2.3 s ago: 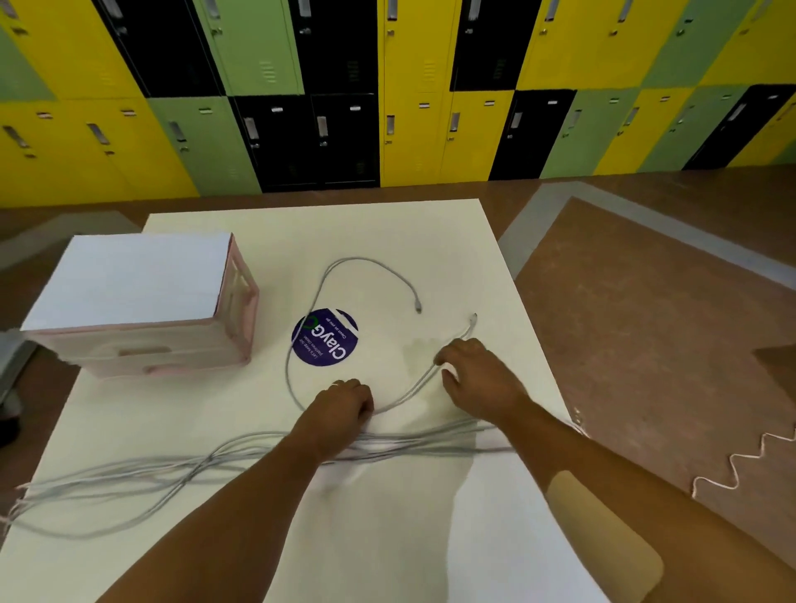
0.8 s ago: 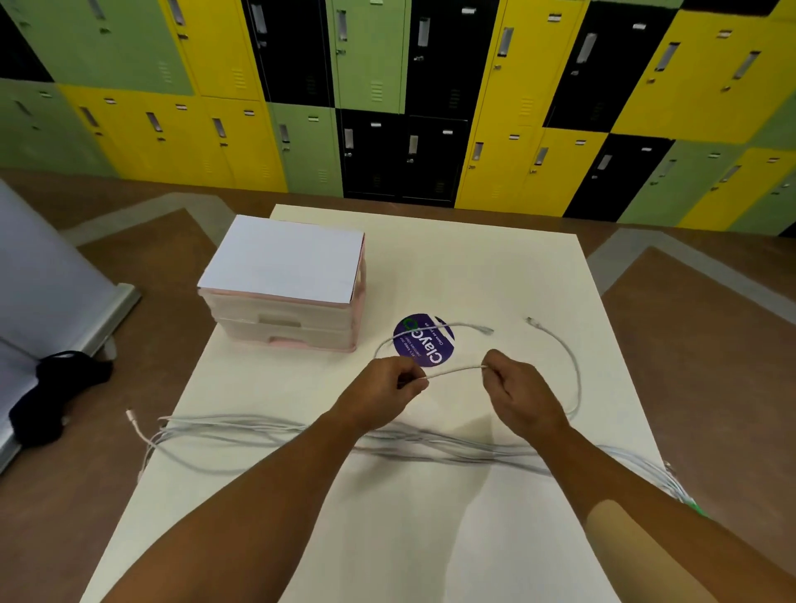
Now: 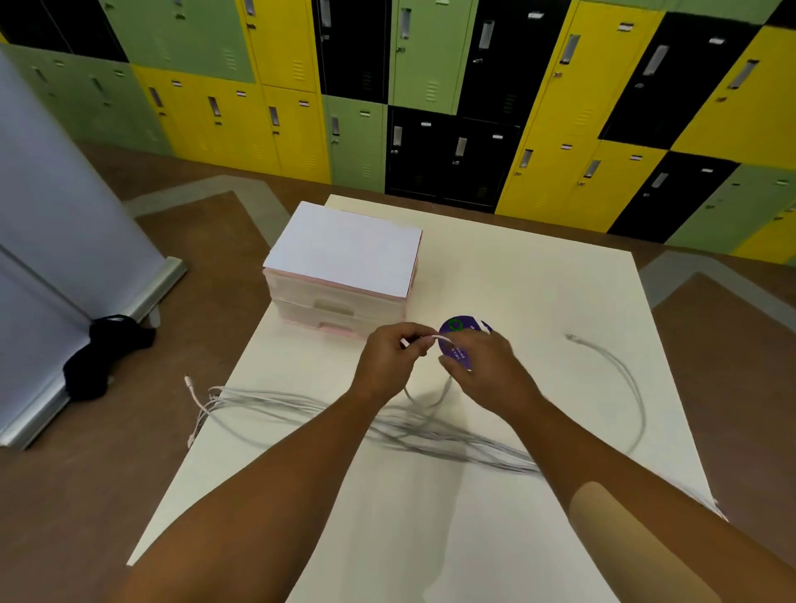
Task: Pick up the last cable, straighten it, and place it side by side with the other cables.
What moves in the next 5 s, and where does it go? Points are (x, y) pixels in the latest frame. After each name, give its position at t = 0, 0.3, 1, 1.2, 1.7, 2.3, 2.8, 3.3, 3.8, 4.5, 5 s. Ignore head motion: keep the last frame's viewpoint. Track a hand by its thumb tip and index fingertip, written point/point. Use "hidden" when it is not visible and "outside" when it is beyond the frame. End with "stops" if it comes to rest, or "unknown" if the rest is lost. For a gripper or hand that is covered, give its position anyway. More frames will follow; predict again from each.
single grey cable: (485, 364) (481, 348) (463, 378) (482, 405) (469, 408) (461, 418) (467, 414) (452, 437) (450, 433) (458, 427) (453, 433)
left hand: (430, 338)/(435, 337) (407, 360)/(405, 368) (343, 365)/(353, 384) (341, 373)/(345, 385) (292, 380)/(298, 381) (252, 381)/(257, 385) (252, 379)/(251, 383) (243, 392)/(248, 389) (225, 385)/(226, 393) (218, 390)/(224, 395) (209, 394)/(219, 398)
right hand: (445, 355)/(443, 341) (448, 312)/(441, 327) (404, 344)/(399, 324) (345, 367)/(339, 368) (300, 377)/(304, 384) (282, 381)/(282, 395) (295, 383)/(282, 393) (310, 404)/(313, 410) (328, 404)/(321, 409) (360, 414)/(367, 420) (398, 423)/(395, 427)

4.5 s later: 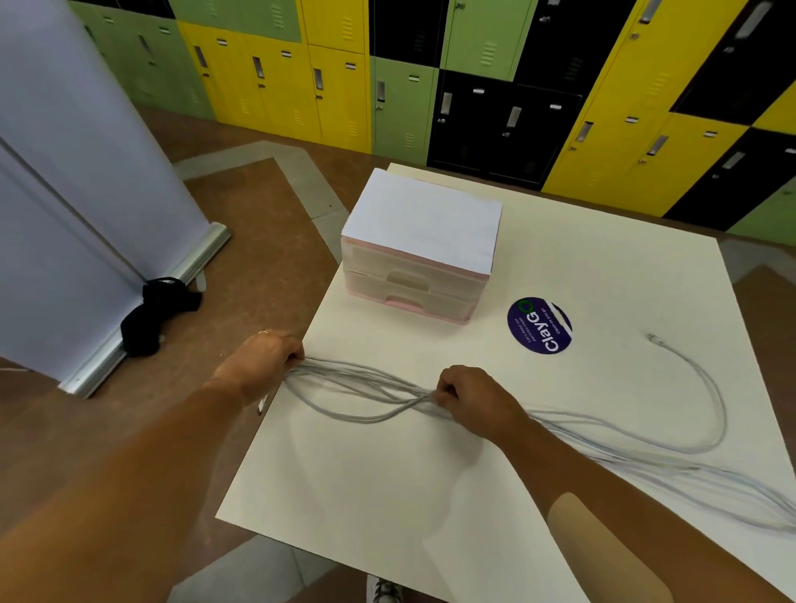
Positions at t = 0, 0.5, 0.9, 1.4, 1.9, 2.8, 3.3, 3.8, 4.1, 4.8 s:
single grey cable: (541, 412) (533, 417) (531, 414) (513, 407) (507, 403) (514, 405) (501, 401) (513, 410) (517, 407) (525, 409)
left hand: (293, 356)/(298, 362) (283, 360)/(293, 365) (296, 367)/(299, 362) (453, 398)/(454, 395) (441, 391)/(438, 396) (445, 394)/(444, 401) (445, 391)/(440, 396) (540, 424)/(532, 421) (549, 428)/(544, 432) (546, 422)/(544, 429)
right hand: (436, 390)/(443, 397) (474, 402)/(470, 406) (474, 402)/(473, 407) (464, 395)/(463, 400) (486, 404)/(483, 407) (533, 420)/(548, 433) (555, 430)/(551, 434) (557, 426)/(552, 427) (564, 431)/(571, 438) (610, 442)/(603, 444)

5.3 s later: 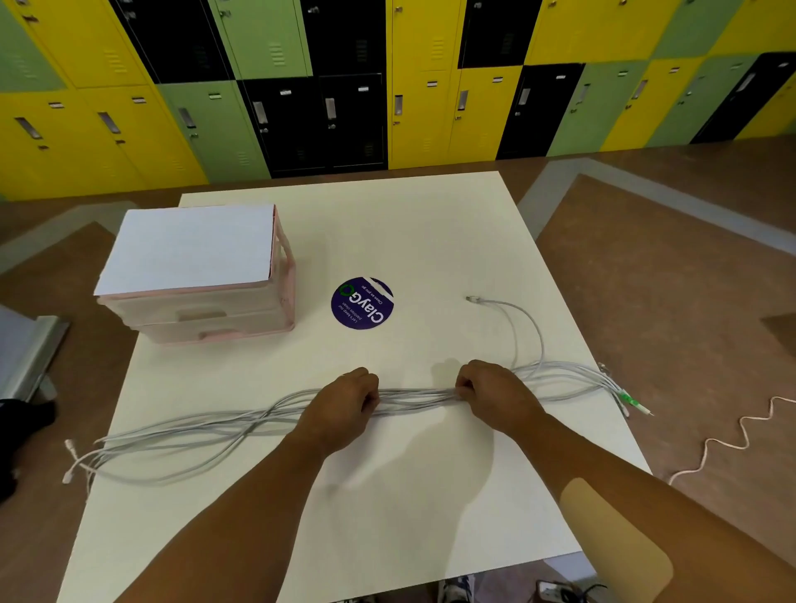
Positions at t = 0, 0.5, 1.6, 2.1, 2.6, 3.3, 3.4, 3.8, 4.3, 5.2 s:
single grey cable: (358, 390) (359, 390) (373, 389) (383, 389) (391, 388) (387, 389) (387, 389) (386, 390) hidden hidden
bundle of grey cables: (373, 405) (373, 405) (373, 405) (373, 405) (373, 405) (373, 405) (373, 405) (373, 405) (356, 407) (363, 410)
left hand: (372, 396)/(369, 403) (369, 396)/(368, 402) (376, 396)/(373, 391) (493, 383)/(491, 386) (490, 372)/(491, 376) (483, 369)/(483, 372) (481, 368)/(481, 371) (476, 374)/(478, 376) (473, 382)/(476, 383) (485, 384)/(506, 378)
right hand: (459, 386)/(461, 390) (479, 383)/(474, 388) (497, 382)/(504, 391) (499, 379)/(507, 387) (526, 368)/(537, 377) (586, 368)/(575, 375) (592, 369)/(581, 374) (606, 367)/(592, 365) (608, 371)/(593, 367) (617, 387)/(603, 386)

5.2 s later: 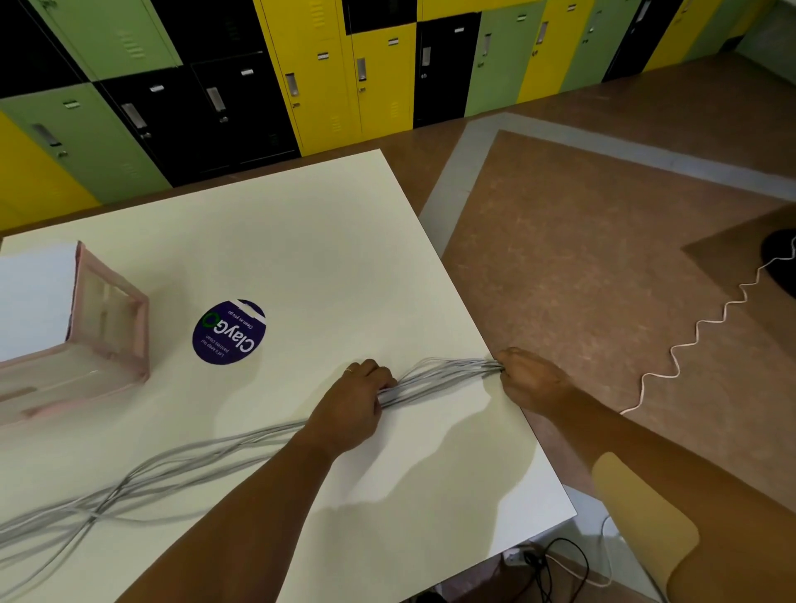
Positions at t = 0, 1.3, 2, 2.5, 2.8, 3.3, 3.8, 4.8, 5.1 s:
bundle of grey cables: (267, 441) (288, 442) (303, 442) (282, 445) (285, 444) (250, 463) (236, 453) (220, 467) (229, 458)
left hand: (369, 400)/(392, 387) (508, 355)/(506, 355) (513, 357)/(486, 367) (443, 368)/(435, 386) (443, 364)/(434, 381) (423, 379)/(418, 404) (333, 413)/(323, 435) (294, 420)/(294, 435) (253, 444)/(241, 465)
right hand: (511, 371)/(500, 370) (516, 372)/(517, 363) (518, 362)/(526, 371) (513, 367)/(520, 373) (479, 373)/(459, 337) (444, 379)/(443, 385) (446, 359)/(443, 368) (292, 438)/(295, 425) (275, 438)/(313, 432)

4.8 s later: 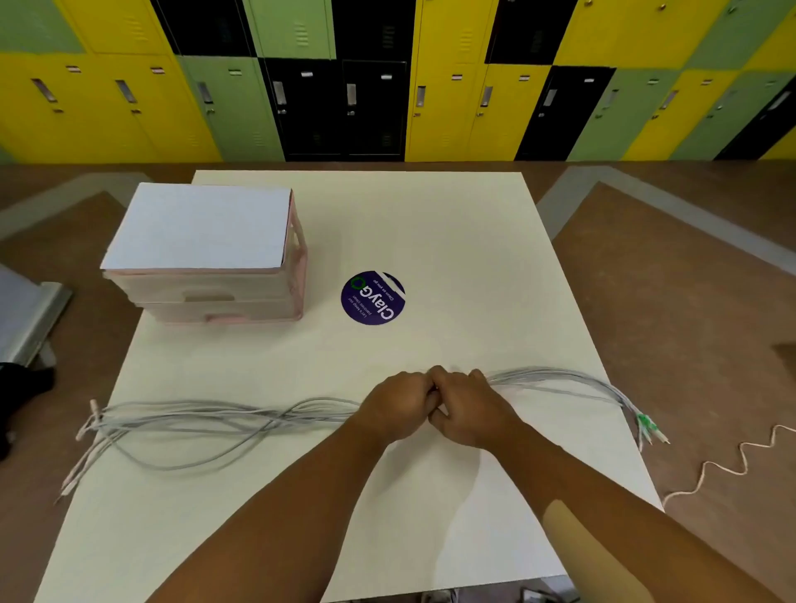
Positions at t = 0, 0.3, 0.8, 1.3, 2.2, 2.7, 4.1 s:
bundle of grey cables: (361, 410) (370, 404) (377, 401) (380, 399) (387, 401) (390, 402) (389, 394)
left hand: (436, 389)/(428, 402) (401, 398)/(380, 414) (340, 400)/(336, 413) (341, 398)/(340, 412) (312, 408)/(307, 423) (297, 410)/(285, 428) (270, 398)/(257, 410)
right hand: (433, 404)/(434, 393) (420, 398)/(450, 405) (427, 395)/(457, 405) (347, 409)/(347, 395) (336, 407)/(364, 420) (333, 412)/(325, 400) (275, 400)/(283, 397)

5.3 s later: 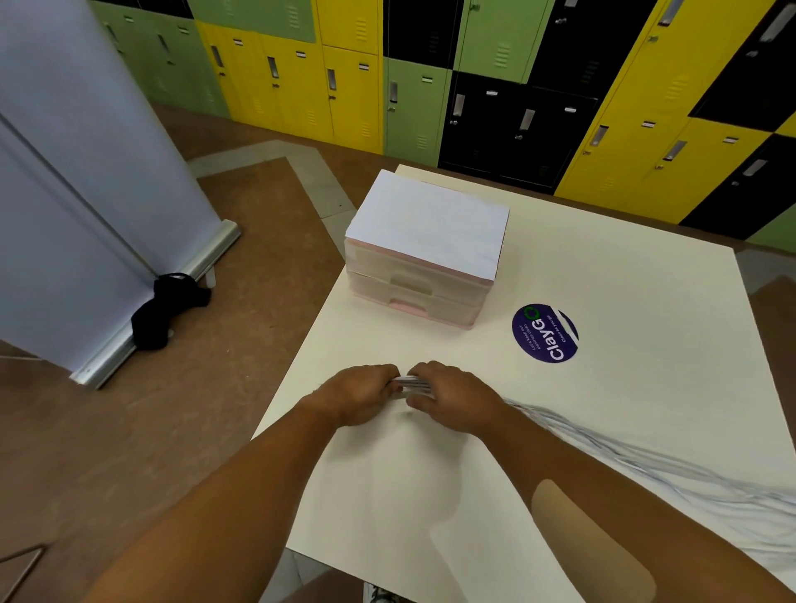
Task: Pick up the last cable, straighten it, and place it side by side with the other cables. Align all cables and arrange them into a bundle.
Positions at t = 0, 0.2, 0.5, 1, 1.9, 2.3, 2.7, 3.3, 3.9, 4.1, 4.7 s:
bundle of grey cables: (585, 438) (582, 435) (574, 430) (605, 442) (526, 437) (525, 439) (513, 438) (523, 443) (519, 436) (520, 438) (536, 419)
left hand: (395, 380)/(390, 393) (398, 379)/(388, 388) (369, 384)/(358, 382) (355, 335)/(384, 362) (420, 324)/(418, 367) (443, 343)/(430, 377) (436, 341)/(425, 365) (437, 338)/(437, 355) (422, 348)/(436, 338) (424, 338)/(439, 331) (456, 269)/(463, 262)
right hand: (408, 396)/(409, 381) (402, 387)/(415, 396) (406, 375)/(424, 390) (431, 342)/(443, 372) (441, 314)/(430, 304) (419, 301)/(407, 290) (420, 320)/(414, 317) (421, 325)/(413, 315) (412, 326)/(418, 290) (415, 318)/(410, 288) (443, 291)/(440, 284)

